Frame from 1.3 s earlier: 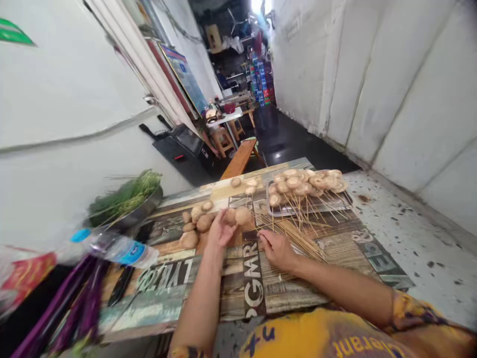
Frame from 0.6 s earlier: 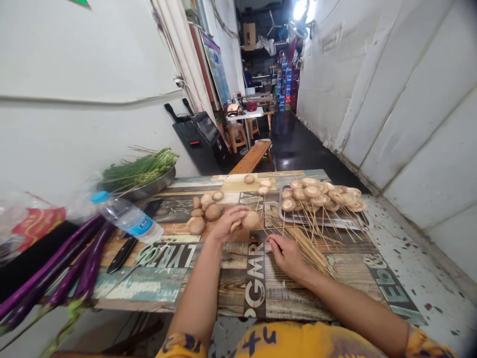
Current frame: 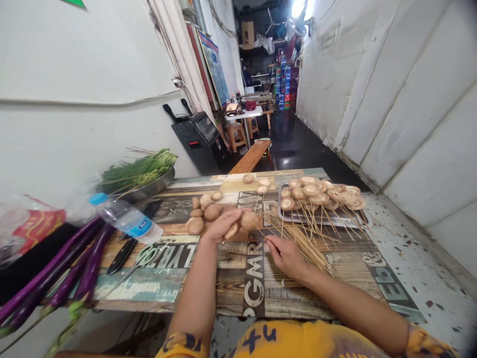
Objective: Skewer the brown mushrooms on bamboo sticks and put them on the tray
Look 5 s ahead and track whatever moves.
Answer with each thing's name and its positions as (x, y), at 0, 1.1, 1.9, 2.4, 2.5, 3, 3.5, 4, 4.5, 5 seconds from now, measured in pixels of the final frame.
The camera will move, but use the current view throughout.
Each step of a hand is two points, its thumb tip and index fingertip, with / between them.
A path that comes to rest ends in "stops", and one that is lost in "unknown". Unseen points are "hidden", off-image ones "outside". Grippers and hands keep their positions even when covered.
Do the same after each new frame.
large brown mushroom: (249, 222) (263, 225) (257, 234) stops
smaller brown mushroom: (231, 231) (247, 235) (240, 205) (237, 206) (237, 206) (242, 206) (244, 207) (244, 209) (246, 209) (249, 210)
bamboo skewer: (262, 236) (272, 232) (265, 243) stops
left hand: (244, 212)/(252, 211) (261, 216)/(266, 217) (237, 204)/(237, 198) (234, 204)/(233, 200) (235, 204)/(234, 200) (240, 204)/(239, 198) (242, 204)/(241, 198) (242, 203)/(242, 203) (245, 204)/(245, 205) (249, 205)/(249, 207)
right hand: (269, 244)/(264, 246) (273, 234)/(269, 241) (268, 243)/(263, 247) stops

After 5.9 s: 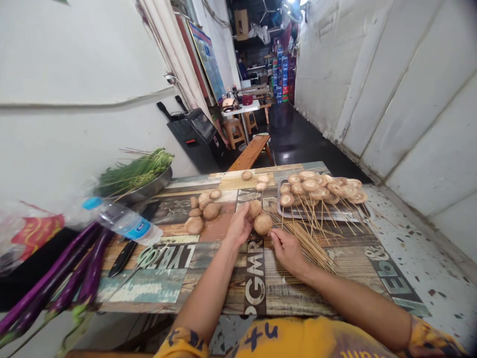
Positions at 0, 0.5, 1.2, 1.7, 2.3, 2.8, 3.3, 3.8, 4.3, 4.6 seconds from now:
large brown mushroom: (262, 224) (261, 225) (247, 218) stops
smaller brown mushroom: (255, 209) (255, 208) (241, 202) (239, 204) (240, 204) (240, 206) stops
bamboo skewer: (270, 238) (268, 237) (257, 237) stops
left hand: (250, 202)/(255, 203) (253, 205)/(260, 206) (238, 198)/(244, 199) (233, 198)/(244, 200) (234, 199)/(244, 201) (233, 200)/(243, 200) (230, 200)/(241, 200) stops
right hand: (273, 235)/(267, 236) (270, 237)/(265, 238) (298, 242)/(293, 241) (311, 243)/(312, 246) (316, 254)/(313, 256) (309, 249)/(311, 253) (318, 260)/(320, 264) (355, 289)/(359, 300) (323, 270)/(323, 276) (318, 265)/(317, 271)

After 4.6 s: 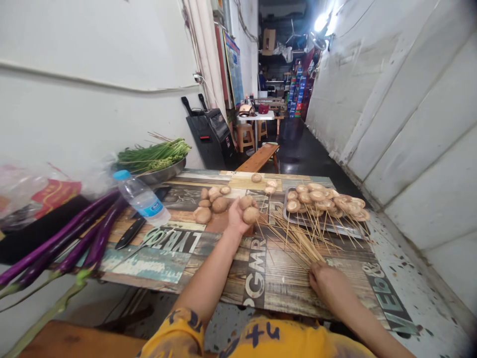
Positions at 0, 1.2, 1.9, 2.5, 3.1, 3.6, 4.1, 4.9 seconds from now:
bamboo skewer: (304, 258) (264, 234) (261, 232) (259, 237) (255, 236) (255, 236) (256, 236) (259, 236)
left hand: (240, 197)/(249, 198) (240, 196)/(251, 197) (234, 195)/(246, 196) (230, 195)/(245, 196) (227, 196)/(243, 197) (229, 196)/(244, 198) (230, 197)/(244, 199) (234, 198)/(249, 201)
right hand: (316, 272)/(314, 277) (272, 254)/(260, 248) (269, 258)/(261, 248) (272, 258)/(264, 243) (273, 259)/(263, 247) stops

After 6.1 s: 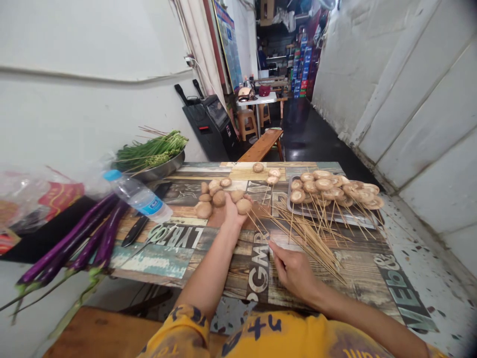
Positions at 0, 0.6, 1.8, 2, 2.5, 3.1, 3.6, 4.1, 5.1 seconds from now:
large brown mushroom: (244, 206) (243, 206) (248, 207) (248, 208) (248, 209) (249, 208) (248, 208) (250, 209) (260, 214)
smaller brown mushroom: (237, 196) (236, 196) (241, 196) (241, 197) (242, 198) (243, 198) (240, 197) (242, 197) (252, 199)
bamboo skewer: (259, 223) (259, 222) (262, 224) (262, 225) (263, 226) (263, 226) (263, 224) (264, 225) (272, 229)
bamboo skewer: (258, 228) (256, 228) (260, 231) (260, 231) (260, 233) (261, 233) (263, 233) (263, 231) (267, 233)
left hand: (227, 192)/(241, 193) (226, 192)/(240, 192) (233, 192)/(246, 193) (233, 191)/(246, 194) (235, 194)/(246, 195) (235, 194)/(247, 196) (232, 192)/(244, 194) (234, 192)/(247, 194) (241, 197)/(259, 199)
right hand: (277, 256)/(267, 242) (276, 257)/(265, 243) (277, 257)/(267, 243) (276, 256)/(267, 242) (276, 257)/(267, 243) (276, 256)/(267, 241) (277, 249)/(275, 252) (284, 253)/(274, 247) (282, 252)/(273, 240)

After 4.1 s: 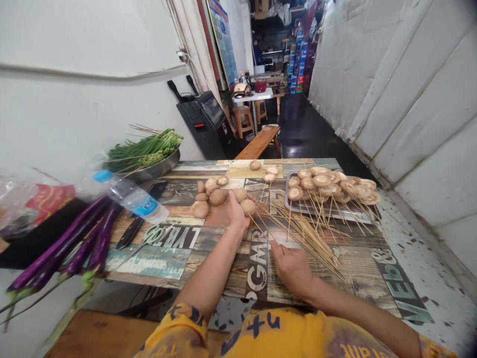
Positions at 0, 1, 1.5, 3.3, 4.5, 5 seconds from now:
large brown mushroom: (247, 207) (258, 212) (256, 210) (267, 214) (268, 216) (268, 219)
smaller brown mushroom: (239, 195) (250, 198) (247, 196) (258, 198) (259, 202) (259, 203)
bamboo skewer: (261, 230) (265, 231) (265, 231) (270, 228) (273, 229) (270, 234)
left hand: (231, 190)/(244, 193) (238, 196)/(256, 198) (236, 194)/(254, 194) (246, 195)/(267, 196) (248, 190)/(261, 191) (249, 192)/(263, 195)
right hand: (282, 251)/(272, 245) (280, 249)/(272, 238) (276, 246)/(271, 240) (274, 234)/(269, 231) (276, 234)/(273, 234) (277, 241)/(270, 239)

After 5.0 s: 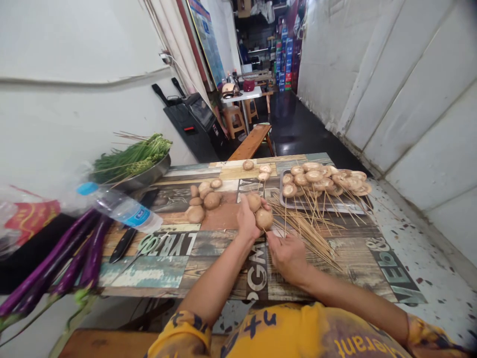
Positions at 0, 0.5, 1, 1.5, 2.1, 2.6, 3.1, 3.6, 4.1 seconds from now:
large brown mushroom: (264, 219) (263, 219) (256, 213) (256, 213) (259, 209) (262, 207) (253, 210) (253, 210) (306, 171)
smaller brown mushroom: (254, 203) (254, 202) (244, 200) (243, 200) (252, 189) (252, 189) (246, 195) (244, 195) (301, 154)
bamboo skewer: hidden hidden (264, 228) (265, 228) (271, 222) (273, 222) (268, 223) (271, 221) (322, 195)
bamboo skewer: (267, 233) (268, 233) (264, 232) (265, 231) (270, 226) (268, 229) (263, 229) (269, 230) (315, 198)
left hand: (243, 193)/(258, 194) (243, 192)/(257, 192) (232, 194)/(246, 193) (234, 195)/(246, 193) (238, 189)/(249, 187) (242, 188)/(249, 188) (246, 191)/(243, 191) (246, 193)/(242, 189) (240, 195)/(244, 192)
right hand: (274, 240)/(268, 238) (273, 235)/(271, 241) (277, 243)/(270, 243) (276, 241)/(268, 239) (276, 226)/(270, 231) (275, 225)/(270, 231) (265, 238)/(268, 231) (275, 236)/(271, 223) (324, 204)/(320, 193)

